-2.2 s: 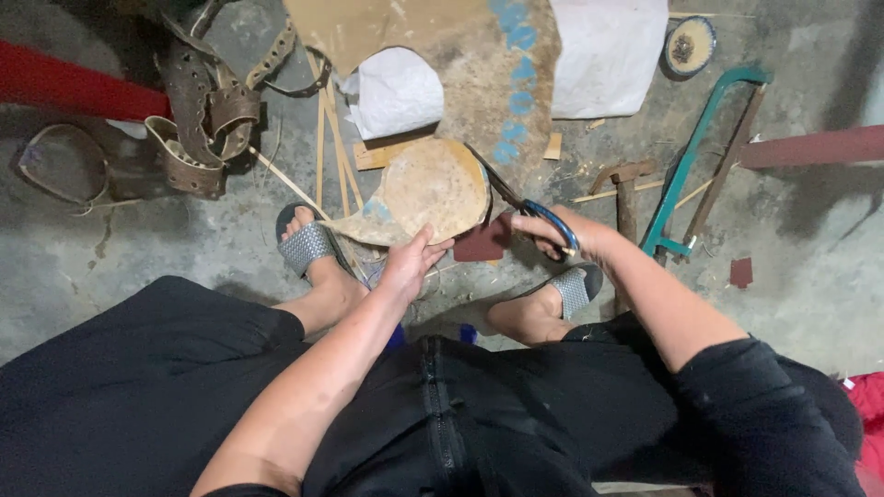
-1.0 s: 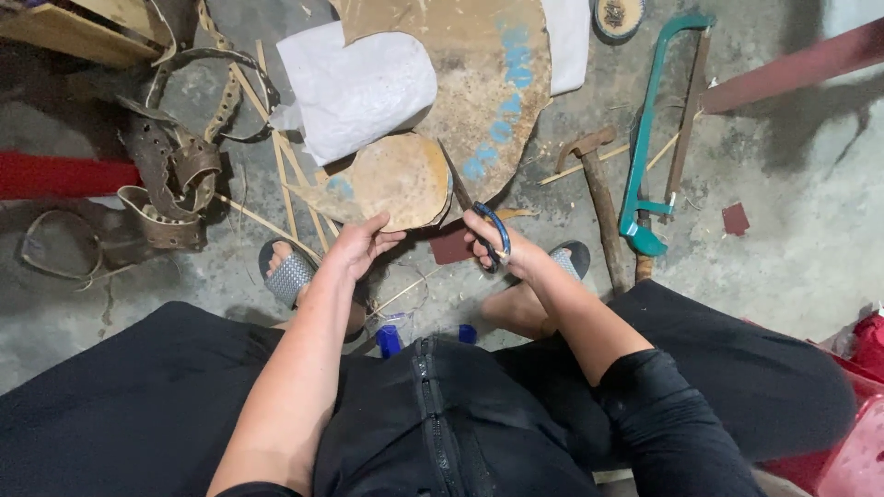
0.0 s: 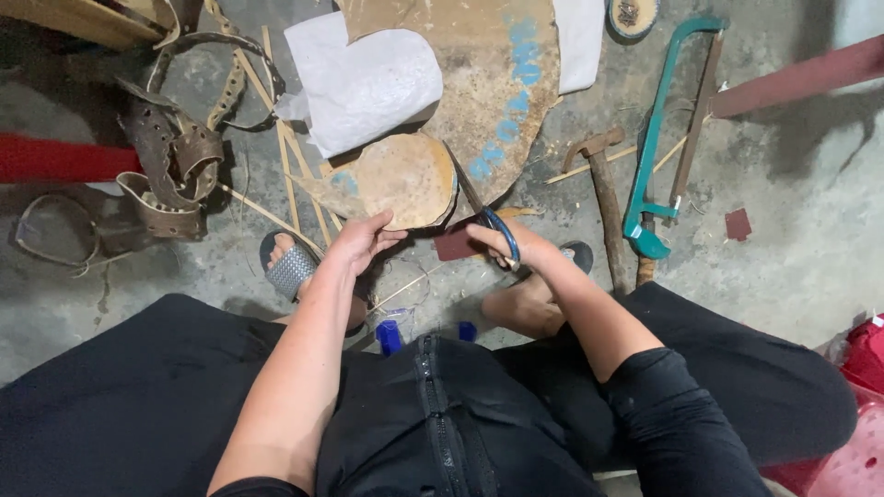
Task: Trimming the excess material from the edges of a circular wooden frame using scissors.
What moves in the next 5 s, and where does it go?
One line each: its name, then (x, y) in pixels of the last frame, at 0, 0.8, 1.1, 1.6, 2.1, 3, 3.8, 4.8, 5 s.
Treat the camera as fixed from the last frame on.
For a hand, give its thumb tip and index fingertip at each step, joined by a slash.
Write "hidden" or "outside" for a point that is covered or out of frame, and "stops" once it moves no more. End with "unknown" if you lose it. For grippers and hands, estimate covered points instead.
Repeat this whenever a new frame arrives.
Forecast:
large blue-handled scissors: (482, 211) (476, 205) (479, 204) (476, 200) (483, 194) (469, 201) (470, 200) (469, 196) (463, 196)
right hand: (472, 227)/(486, 246) (468, 219)/(480, 238) (478, 229)/(488, 247) (464, 210)/(480, 241) (483, 167)/(486, 222) (470, 193)/(473, 234) (472, 180)/(476, 226) (465, 209)/(480, 233) (459, 181)/(470, 225)

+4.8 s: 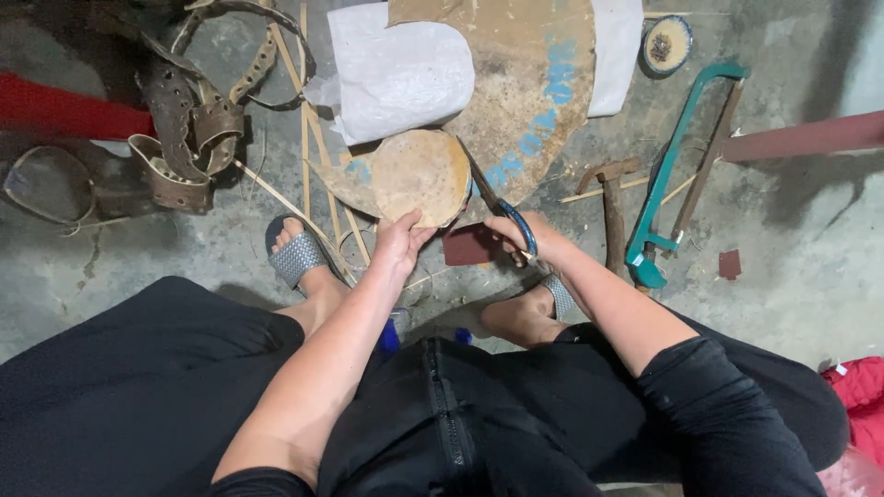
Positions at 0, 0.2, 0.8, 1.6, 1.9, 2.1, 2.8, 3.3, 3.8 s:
large blue-handled scissors: (495, 204) (492, 204) (502, 198) (505, 215) (512, 218) (510, 234) (537, 256) (526, 263) (541, 263)
round hide-covered frame: (420, 178) (419, 178) (420, 159) (432, 152) (437, 149) (447, 161) (460, 168) (439, 166) (412, 166)
large curved hide sheet with blue markings: (528, 66) (524, 65) (539, 69) (566, 72) (572, 74) (577, 82) (592, 76) (580, 101) (567, 96)
left hand: (417, 210)/(403, 205) (417, 209)/(404, 204) (411, 193)/(397, 188) (412, 184)/(398, 173) (413, 181)/(399, 168) (418, 193)/(412, 179) (428, 196)/(414, 192) (418, 198)/(401, 181) (394, 190)/(377, 176)
right hand: (489, 217)/(499, 242) (493, 189)/(492, 234) (514, 175)/(500, 233) (537, 207)/(486, 246) (557, 224)/(498, 254) (546, 233)/(485, 262) (582, 264)/(526, 296) (549, 280)/(506, 298) (578, 275)/(521, 306)

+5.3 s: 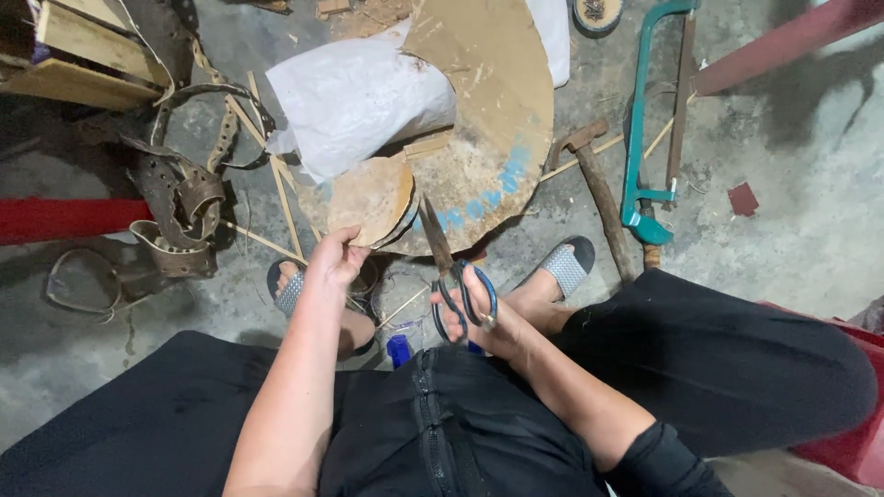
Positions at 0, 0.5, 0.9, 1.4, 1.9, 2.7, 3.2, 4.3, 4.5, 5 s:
large blue-handled scissors: (443, 258) (436, 232) (432, 234) (429, 235) (429, 236) (434, 234) (435, 229) (430, 203) stops
round hide-covered frame: (372, 202) (372, 203) (370, 203) (370, 203) (369, 203) (369, 204) (368, 203) (355, 193) stops
large curved hide sheet with blue markings: (497, 99) (495, 92) (493, 91) (493, 91) (491, 91) (485, 88) (477, 84) (453, 73) stops
left hand: (354, 230)/(354, 230) (358, 233)/(356, 231) (358, 233)/(358, 232) (355, 232)/(355, 231) (357, 232)/(356, 229) (358, 233)/(352, 231) (359, 232)/(339, 227) stops
right hand: (471, 260)/(433, 297) (442, 233)/(428, 267) (429, 240)/(427, 266) (427, 239)/(422, 270) (418, 249)/(421, 272) (428, 254)/(431, 271) (428, 249)/(438, 264) (419, 209)/(449, 243) (423, 218)/(444, 241) (427, 224)/(443, 238)

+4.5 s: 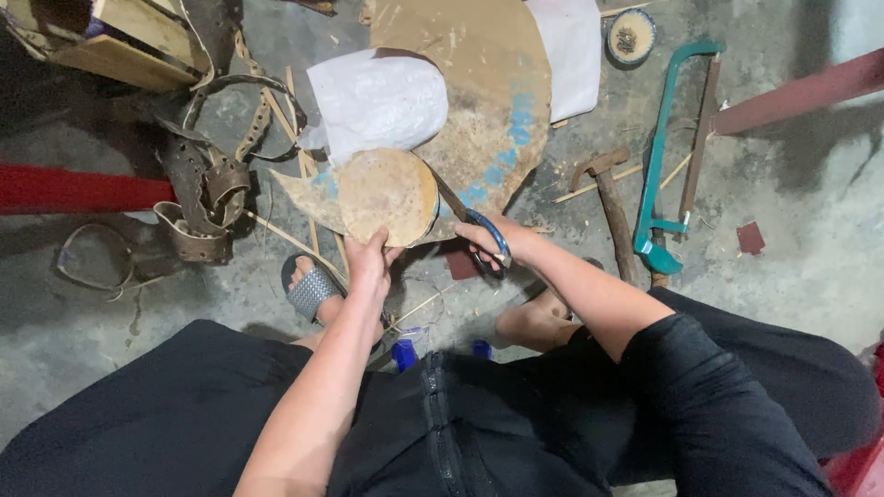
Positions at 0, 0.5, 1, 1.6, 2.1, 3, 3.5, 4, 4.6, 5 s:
large blue-handled scissors: (463, 215) (460, 219) (455, 216) (441, 214) (444, 203) (444, 217) (455, 220) (489, 218) (461, 234) (454, 232)
round hide-covered frame: (387, 197) (386, 197) (380, 195) (370, 190) (369, 186) (383, 183) (385, 184) (379, 188) (364, 177) (371, 187)
large curved hide sheet with blue markings: (495, 86) (492, 87) (486, 84) (478, 78) (477, 71) (491, 74) (504, 84) stops
left hand: (381, 229)/(362, 225) (382, 229)/(361, 223) (377, 227)/(357, 221) (382, 214)/(379, 208) (385, 216)/(378, 212) (392, 213)/(386, 207) (391, 213)/(384, 209) (382, 212)/(382, 216) (370, 206)/(362, 213) (376, 209)/(377, 216)
right hand: (455, 228)/(472, 252) (455, 234)/(468, 249) (444, 221)/(460, 252) (440, 253)/(442, 247) (439, 209)/(453, 237) (441, 243)/(434, 253) (466, 207)/(456, 252) (498, 207)/(496, 251) (468, 231)/(467, 267) (462, 227)/(451, 263)

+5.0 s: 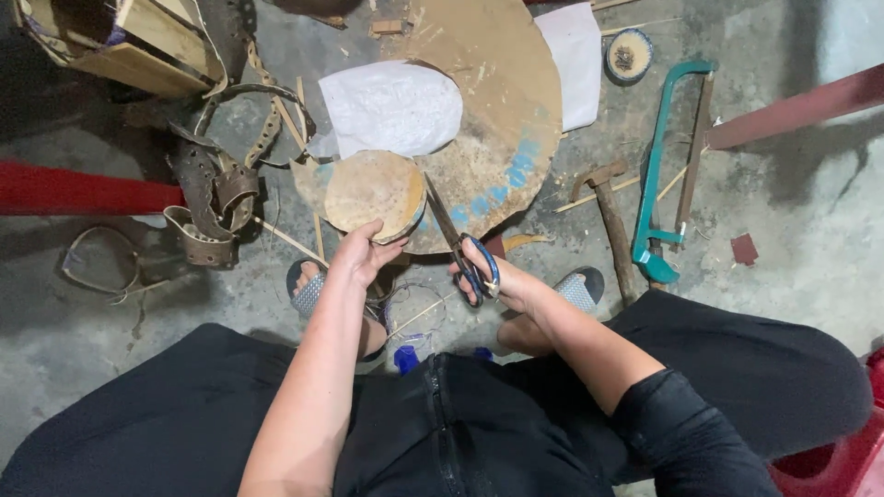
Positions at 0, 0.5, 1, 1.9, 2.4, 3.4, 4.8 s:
large blue-handled scissors: (456, 242) (448, 228) (447, 227) (451, 229) (448, 219) (468, 228) (429, 237)
round hide-covered frame: (374, 196) (378, 202) (382, 205) (382, 207) (383, 205) (371, 199) (341, 201)
large curved hide sheet with blue markings: (508, 99) (510, 101) (508, 101) (503, 96) (499, 97) (482, 98) (465, 114)
left hand: (379, 218)/(379, 224) (384, 224)/(376, 228) (388, 227)/(381, 232) (389, 229)/(380, 234) (394, 230)/(385, 233) (373, 229)/(360, 223) (348, 237)/(336, 222)
right hand: (464, 237)/(452, 273) (443, 236)/(446, 261) (448, 222)/(447, 256) (448, 250)/(456, 265) (442, 215)/(452, 250) (467, 243)/(484, 262) (423, 253)/(430, 272)

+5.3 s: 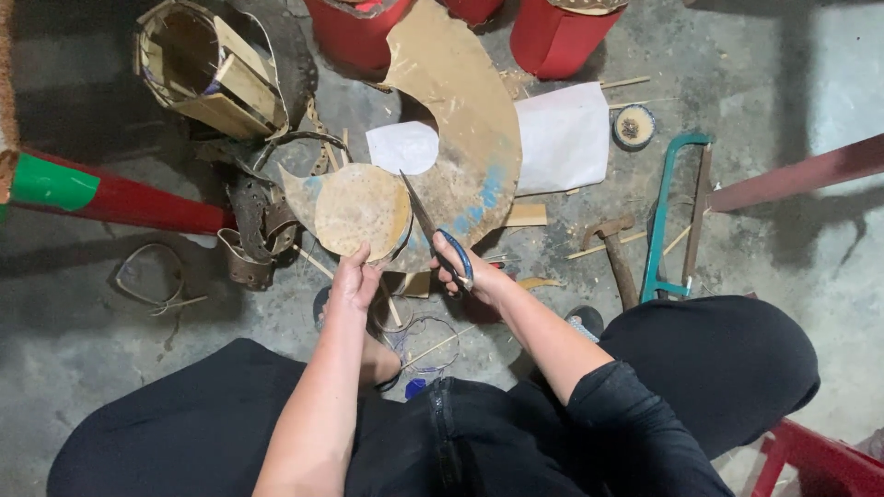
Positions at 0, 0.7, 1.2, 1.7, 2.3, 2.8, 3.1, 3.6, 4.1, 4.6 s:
large blue-handled scissors: (432, 235) (431, 227) (430, 224) (437, 253) outside (882, 179) (825, 181) (830, 182) (845, 203) (863, 184)
round hide-covered frame: (362, 213) (370, 217) (371, 216) (350, 177) (611, 281) (640, 198) (623, 190) (628, 197) (611, 188) (664, 172)
large curved hide sheet with blue markings: (475, 121) (479, 116) (475, 114) (500, 270) stops
left hand: (368, 241)/(357, 228) (375, 245)/(370, 235) (378, 245)/(371, 236) (358, 221)/(349, 207) (523, 305)/(563, 258) (591, 202)/(582, 139) (592, 185)/(577, 128) (605, 200)/(603, 126) (555, 165)/(531, 99) (597, 220)/(598, 80)
right hand: (437, 233)/(434, 264) (424, 233)/(432, 258) (424, 236)/(439, 258) (441, 232)/(429, 266) (764, 240)/(770, 201) (725, 223)/(756, 197) (689, 220)/(727, 196) (710, 218)/(729, 203) (728, 233)/(721, 230) (730, 216)/(739, 207)

